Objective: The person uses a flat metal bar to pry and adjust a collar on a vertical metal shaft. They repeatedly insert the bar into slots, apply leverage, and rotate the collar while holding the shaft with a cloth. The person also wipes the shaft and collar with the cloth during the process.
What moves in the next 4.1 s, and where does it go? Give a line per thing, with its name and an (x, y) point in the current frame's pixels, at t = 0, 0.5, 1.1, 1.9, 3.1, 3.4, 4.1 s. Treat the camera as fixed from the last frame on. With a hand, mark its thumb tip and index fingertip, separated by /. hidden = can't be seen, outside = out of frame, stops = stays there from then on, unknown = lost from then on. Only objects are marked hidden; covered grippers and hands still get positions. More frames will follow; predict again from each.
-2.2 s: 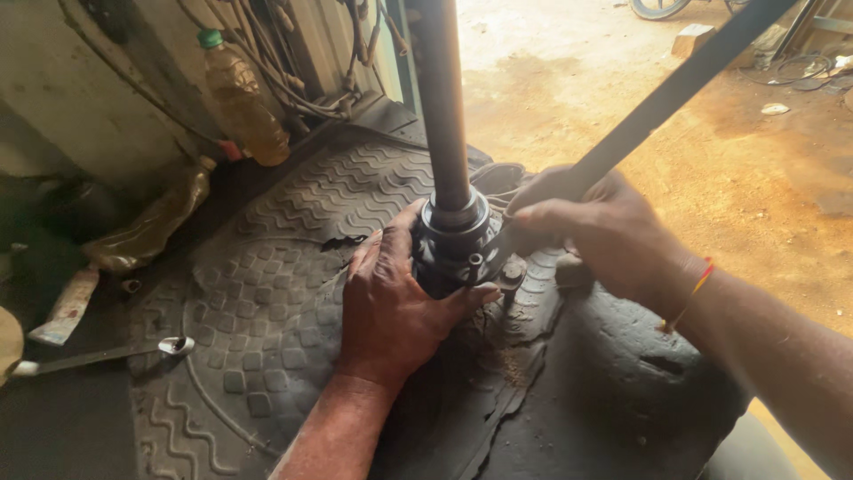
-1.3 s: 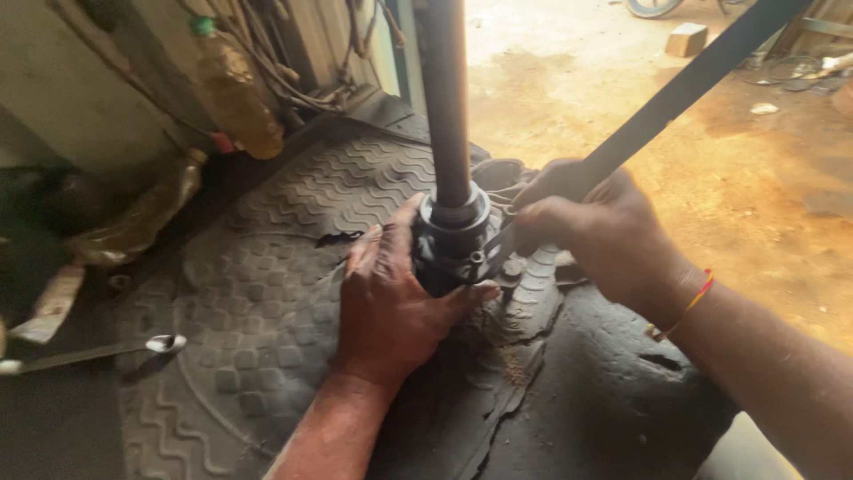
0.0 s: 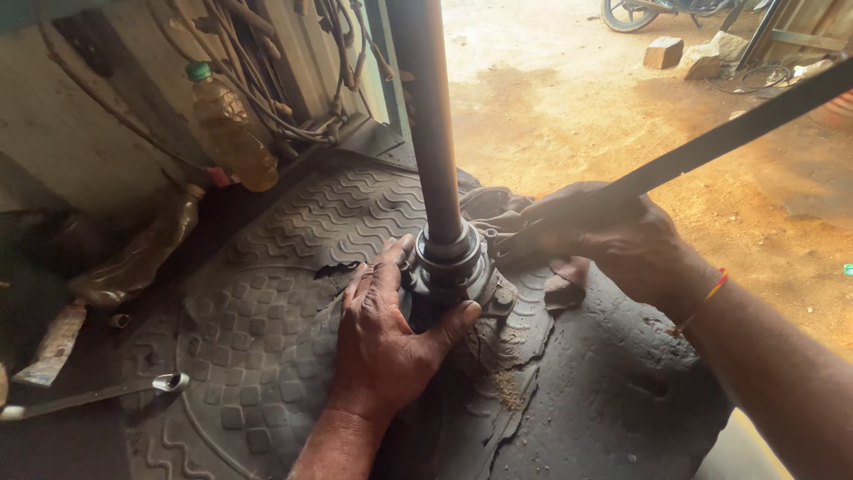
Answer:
flat metal bar: (693, 155) (698, 157) (669, 165) (671, 168) (642, 125) (632, 131) (659, 145)
left hand: (477, 308)/(405, 237) (478, 306)/(415, 240) (479, 306)/(420, 241) (479, 308)/(422, 243) (490, 315)/(396, 232) stops
right hand: (556, 221)/(535, 217) (555, 236)/(530, 237) (533, 257)/(519, 252) (526, 262)/(516, 251) (515, 225)/(511, 235) (521, 224)/(518, 229) (534, 236)/(527, 235)

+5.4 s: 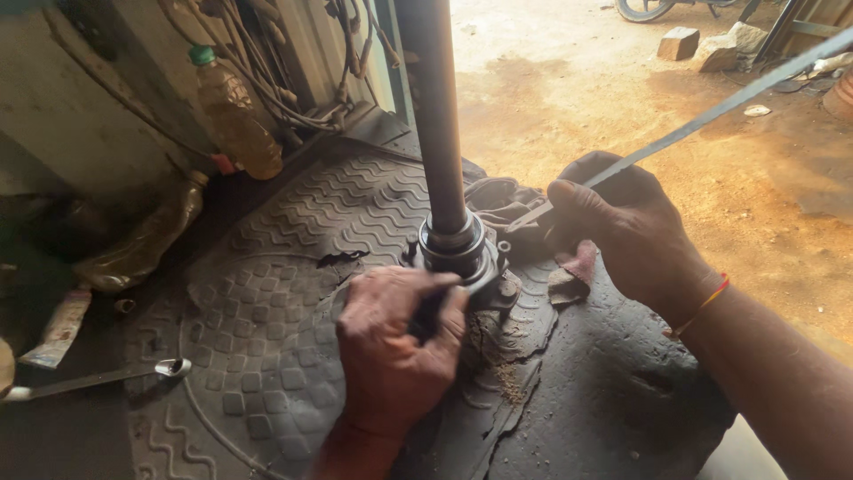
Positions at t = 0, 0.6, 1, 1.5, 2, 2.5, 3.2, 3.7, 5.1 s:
flat metal bar: (693, 127) (721, 209) (690, 297) (711, 261) (711, 247) (696, 261) (684, 213) (694, 211) (692, 197)
left hand: (461, 292)/(445, 277) (483, 311)/(408, 219) (484, 309)/(418, 224) (488, 310)/(419, 226) (487, 309)/(418, 226) (482, 309)/(417, 225) (483, 310)/(416, 225) (487, 310)/(416, 226) (490, 307)/(417, 230)
right hand: (559, 190)/(553, 204) (543, 239)/(543, 233) (521, 260)/(521, 252) (536, 244)/(533, 240) (523, 253)/(524, 246) (496, 251)/(499, 242) (526, 238)/(516, 235) (545, 245)/(535, 241) (554, 245)/(542, 245)

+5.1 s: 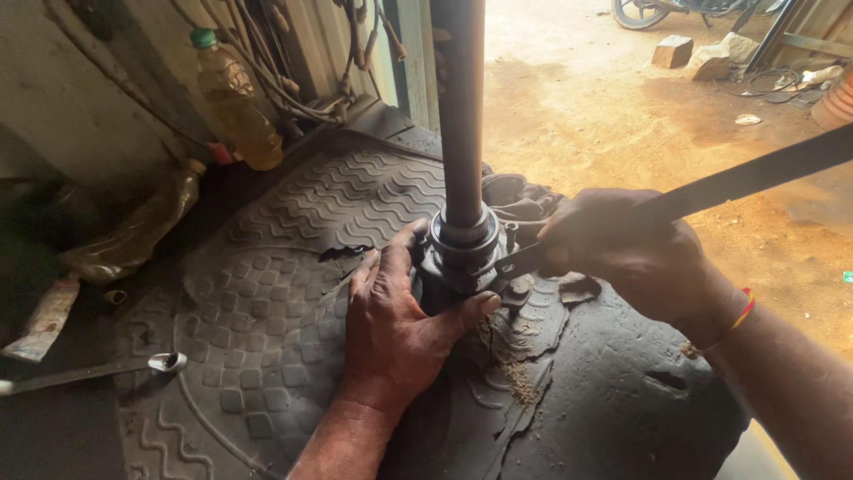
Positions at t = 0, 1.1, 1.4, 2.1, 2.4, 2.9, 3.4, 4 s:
flat metal bar: (706, 192) (702, 191) (696, 187) (700, 142) (694, 132) (694, 153) (689, 156) (682, 146)
left hand: (498, 301)/(423, 221) (495, 301)/(420, 227) (492, 301)/(417, 228) (498, 306)/(414, 209) (499, 309)/(408, 207) (470, 294)/(422, 213) stops
right hand: (563, 240)/(550, 239) (557, 249)/(540, 243) (560, 241)/(544, 236) (559, 234)/(548, 229) (559, 225)/(553, 232) (550, 242)/(532, 236) (553, 229)/(543, 229) (551, 223)/(540, 229)

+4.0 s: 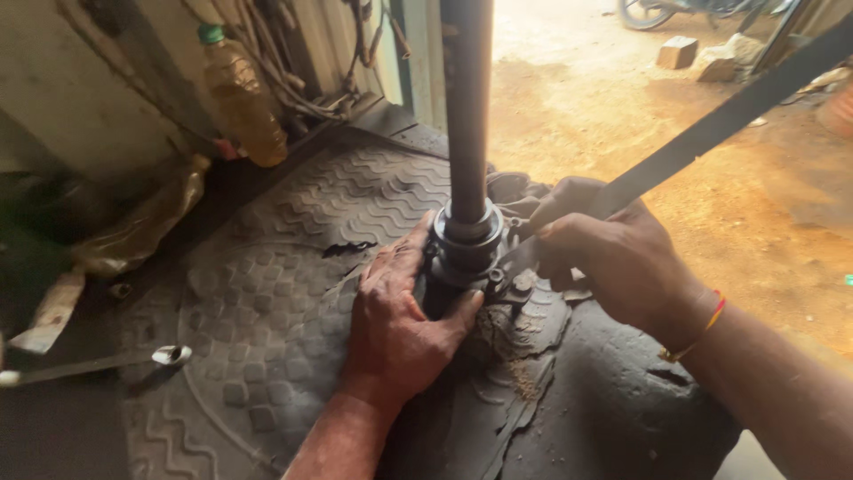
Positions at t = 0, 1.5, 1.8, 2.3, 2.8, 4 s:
flat metal bar: (686, 148) (850, 312) outside (838, 200) (795, 144) (704, 155)
right hand: (556, 224)/(544, 229) (715, 303)/(680, 287) (744, 307)/(713, 294) (780, 238)/(769, 241) (692, 234)/(693, 252) (553, 222)/(542, 227)

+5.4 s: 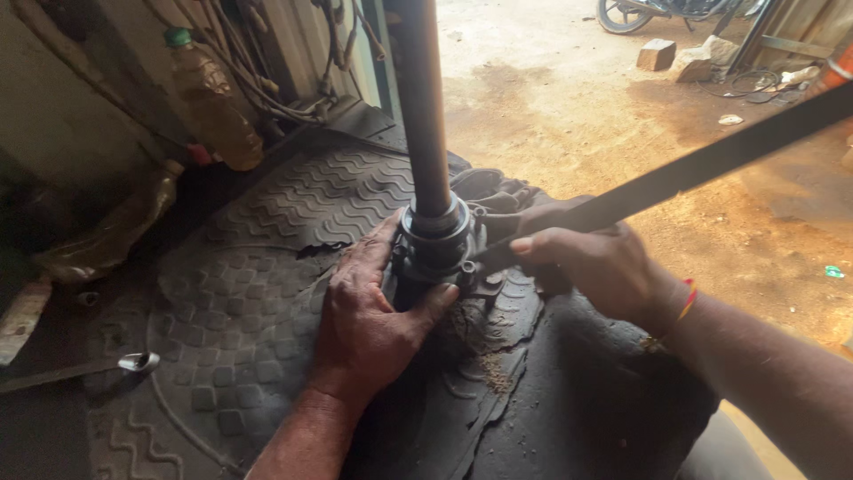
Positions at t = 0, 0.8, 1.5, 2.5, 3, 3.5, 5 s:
flat metal bar: (680, 175) (684, 167) (616, 260) (472, 411) stops
left hand: (454, 288)/(407, 208) (461, 291)/(402, 213) (425, 268)/(387, 201) (421, 260)/(409, 242) (419, 263)/(410, 245) (420, 262)/(411, 244) (475, 290)/(458, 262)
right hand: (527, 244)/(519, 252) (540, 237)/(532, 233) (557, 318)/(571, 332) (462, 280)/(501, 269) (466, 286)/(499, 264) (467, 284)/(457, 260) (533, 322)/(528, 302)

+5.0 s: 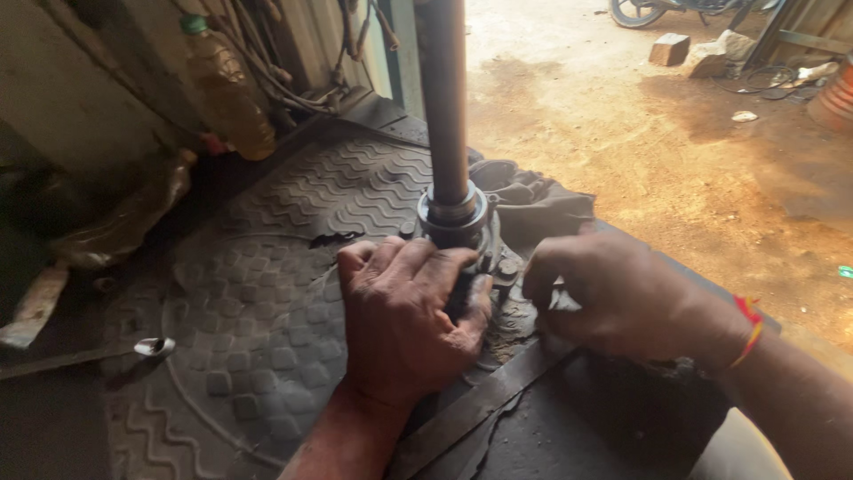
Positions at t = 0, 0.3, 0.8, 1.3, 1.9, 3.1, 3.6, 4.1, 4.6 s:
left hand: (483, 283)/(466, 255) (491, 283)/(479, 256) (494, 270)/(481, 260) (498, 263)/(480, 247) (491, 268)/(476, 251) (484, 255)/(472, 244) (495, 263)/(490, 270) (505, 268)/(508, 279) (448, 247)/(455, 280)
right hand: (540, 316)/(534, 296) (537, 321)/(522, 294) (533, 310)/(520, 280) (521, 289)/(523, 261) (493, 276)/(485, 250) (493, 291)/(479, 240) (519, 258)/(533, 196) (515, 288)/(521, 244) (525, 287)/(534, 263)

